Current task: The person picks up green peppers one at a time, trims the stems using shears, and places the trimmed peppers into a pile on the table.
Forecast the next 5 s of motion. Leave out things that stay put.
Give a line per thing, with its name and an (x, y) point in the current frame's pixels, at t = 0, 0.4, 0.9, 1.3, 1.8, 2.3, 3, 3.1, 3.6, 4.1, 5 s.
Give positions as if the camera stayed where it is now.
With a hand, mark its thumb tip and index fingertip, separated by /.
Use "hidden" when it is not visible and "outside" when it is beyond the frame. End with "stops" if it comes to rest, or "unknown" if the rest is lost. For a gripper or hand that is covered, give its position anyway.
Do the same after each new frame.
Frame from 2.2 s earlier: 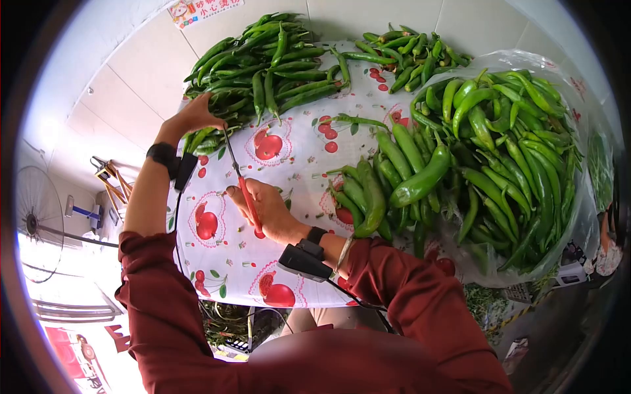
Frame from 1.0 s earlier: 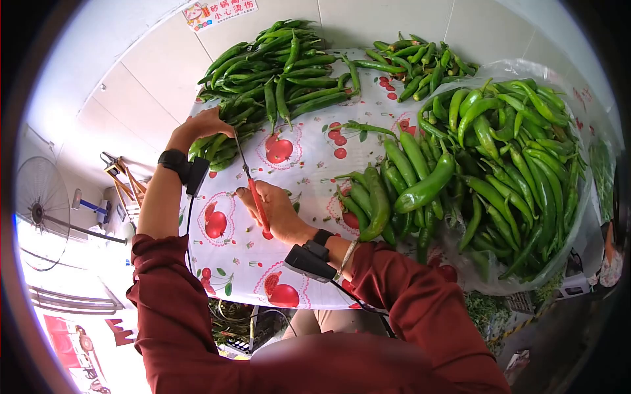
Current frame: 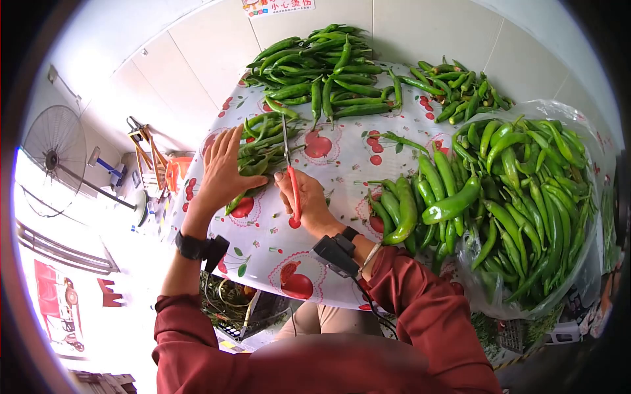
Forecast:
red-handled shears: (291, 171) (291, 171) (289, 172) (278, 186) (266, 200) (264, 202) (266, 203) (267, 204) (264, 204) stops
bunch of green peppers: (258, 156) (238, 174) (214, 200) stops
plump green pepper: hidden (240, 177) (244, 194) (225, 188) (223, 190) (228, 193) (227, 196) (227, 196) (226, 194) (219, 199) (215, 201)
left hand: (259, 180)/(239, 124) (244, 216)/(223, 179) (241, 214)/(230, 199) (230, 209)/(220, 200) (226, 210)/(221, 202) (231, 214)/(223, 202) (231, 214)/(219, 200) (231, 214)/(219, 200) (230, 212)/(218, 198) (222, 211)/(210, 198) (216, 209)/(206, 198)
right hand: (279, 173)/(282, 191) (277, 174)/(277, 188) (276, 174)/(278, 189) (271, 186)/(269, 202) (262, 208)/(256, 214) (257, 212)/(256, 218) (254, 215)/(258, 215) (254, 216)/(258, 215) (252, 218)/(262, 218) (252, 219)/(269, 219) (258, 221)/(265, 213)

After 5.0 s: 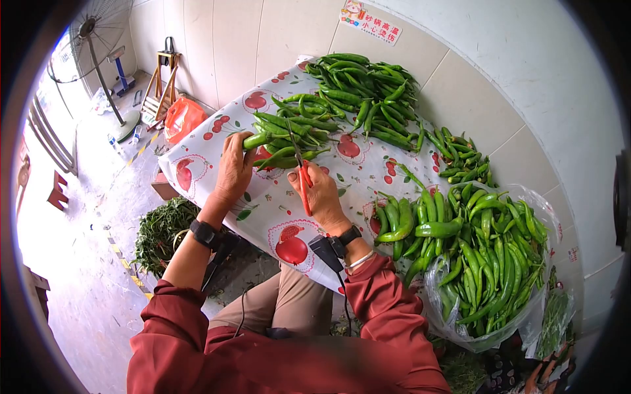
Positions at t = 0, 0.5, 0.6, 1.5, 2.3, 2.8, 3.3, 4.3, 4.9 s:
red-handled shears: (301, 167) (323, 159) (328, 158) (312, 161) (311, 162) (316, 160) (322, 163) (328, 158) (314, 160)
plump green pepper: (257, 141) (268, 147) (276, 155) (256, 139) (260, 147) (260, 145) (334, 145) (398, 234) (398, 234)
slim green pepper: (280, 154) (280, 154) (286, 154) (270, 123) (279, 133) (278, 129) (351, 132) (395, 224) (395, 224)
long light-green pepper: (283, 163) (283, 163) (283, 163) (283, 163) (283, 163) (283, 163) (284, 160) (286, 157) (265, 142)
left hand: (254, 148)/(251, 134) (262, 159)/(260, 146) (266, 165)/(266, 152) (254, 149)/(248, 141) (261, 157)/(257, 150) (259, 154)/(256, 148) (319, 156)/(326, 135) (268, 168)/(268, 158) (243, 162)/(245, 157)
right hand: (291, 176)/(299, 173) (309, 163)/(309, 172) (318, 158)/(311, 169) (300, 166)/(299, 172) (301, 167)/(297, 167) (308, 163)/(301, 174) (315, 159)/(305, 171) (323, 155)/(309, 168) (305, 164)/(297, 167)

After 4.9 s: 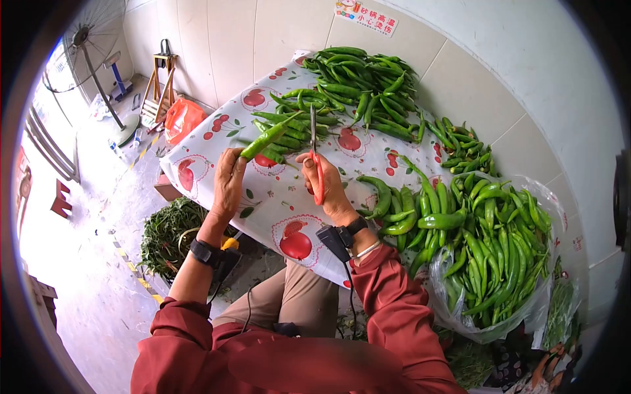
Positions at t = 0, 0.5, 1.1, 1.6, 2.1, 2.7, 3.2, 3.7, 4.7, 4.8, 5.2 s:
red-handled shears: (314, 155) (314, 155) (316, 154) (315, 154) (319, 153) (327, 151) (310, 156) (301, 159) (300, 159) (301, 159) (309, 162)
long light-green pepper: (264, 139) (268, 141) (273, 146) (285, 152) (279, 150) (262, 150) (244, 143) (247, 146) (249, 147) (249, 147) (237, 141)
dark green pepper: (271, 155) (271, 155) (271, 155) (271, 155) (271, 155) (265, 159) (259, 146) (262, 152) (262, 153) (263, 154) (254, 146)
left hand: (244, 160)/(245, 155) (247, 160)/(249, 156) (250, 162)/(255, 157) (267, 174)/(266, 159) (264, 174)/(263, 159) (248, 165)/(246, 152) (246, 162)/(244, 164) (248, 167)/(244, 166) (250, 169)/(246, 168) (250, 168)/(247, 166) (242, 162)/(242, 156)
right hand: (305, 159)/(298, 162) (307, 158)/(297, 163) (309, 157)/(298, 163) (311, 155)/(296, 164) (314, 154)/(301, 168) (323, 148)/(310, 164) (295, 166)/(299, 163) (288, 173)/(296, 167) (289, 171)/(297, 164) (292, 170)/(297, 169) (302, 166)/(303, 170)

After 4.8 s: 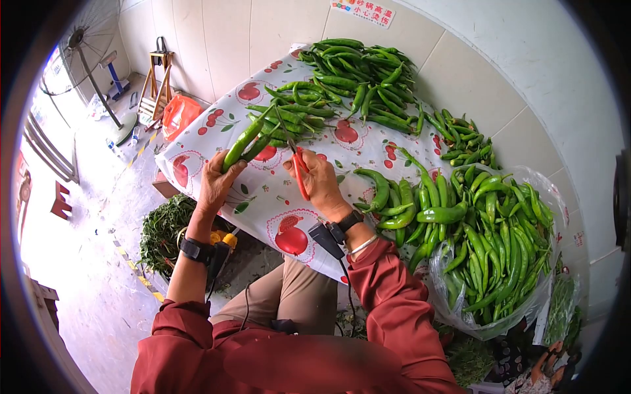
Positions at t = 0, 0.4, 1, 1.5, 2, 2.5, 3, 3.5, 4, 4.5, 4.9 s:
red-handled shears: (295, 153) (304, 155) (294, 150) (296, 146) (326, 136) (330, 141) (328, 141) (320, 144) stops
long light-green pepper: (244, 142) (230, 136) (394, 159) (466, 224) stops
dark green pepper: (256, 148) (250, 141) (417, 171) (476, 227) stops
short green pepper: hidden hidden hidden hidden (281, 142) (281, 142) (282, 145) (276, 167) stops
left hand: (244, 162)/(241, 161) (235, 157)/(236, 151) (403, 177)/(404, 177) (472, 224)/(468, 195) (389, 181)/(399, 156) (263, 140)/(285, 114) (267, 160)/(274, 135) (271, 180)/(271, 161) stops
right hand: (286, 164)/(292, 163) (296, 160)/(298, 163) (308, 160)/(300, 156) (308, 161)/(300, 158) (322, 148)/(313, 148) (319, 141)/(320, 162) (317, 143)/(319, 164) (311, 146)/(309, 163) (312, 146)/(313, 167) (313, 144)/(306, 157) (312, 145)/(304, 157)

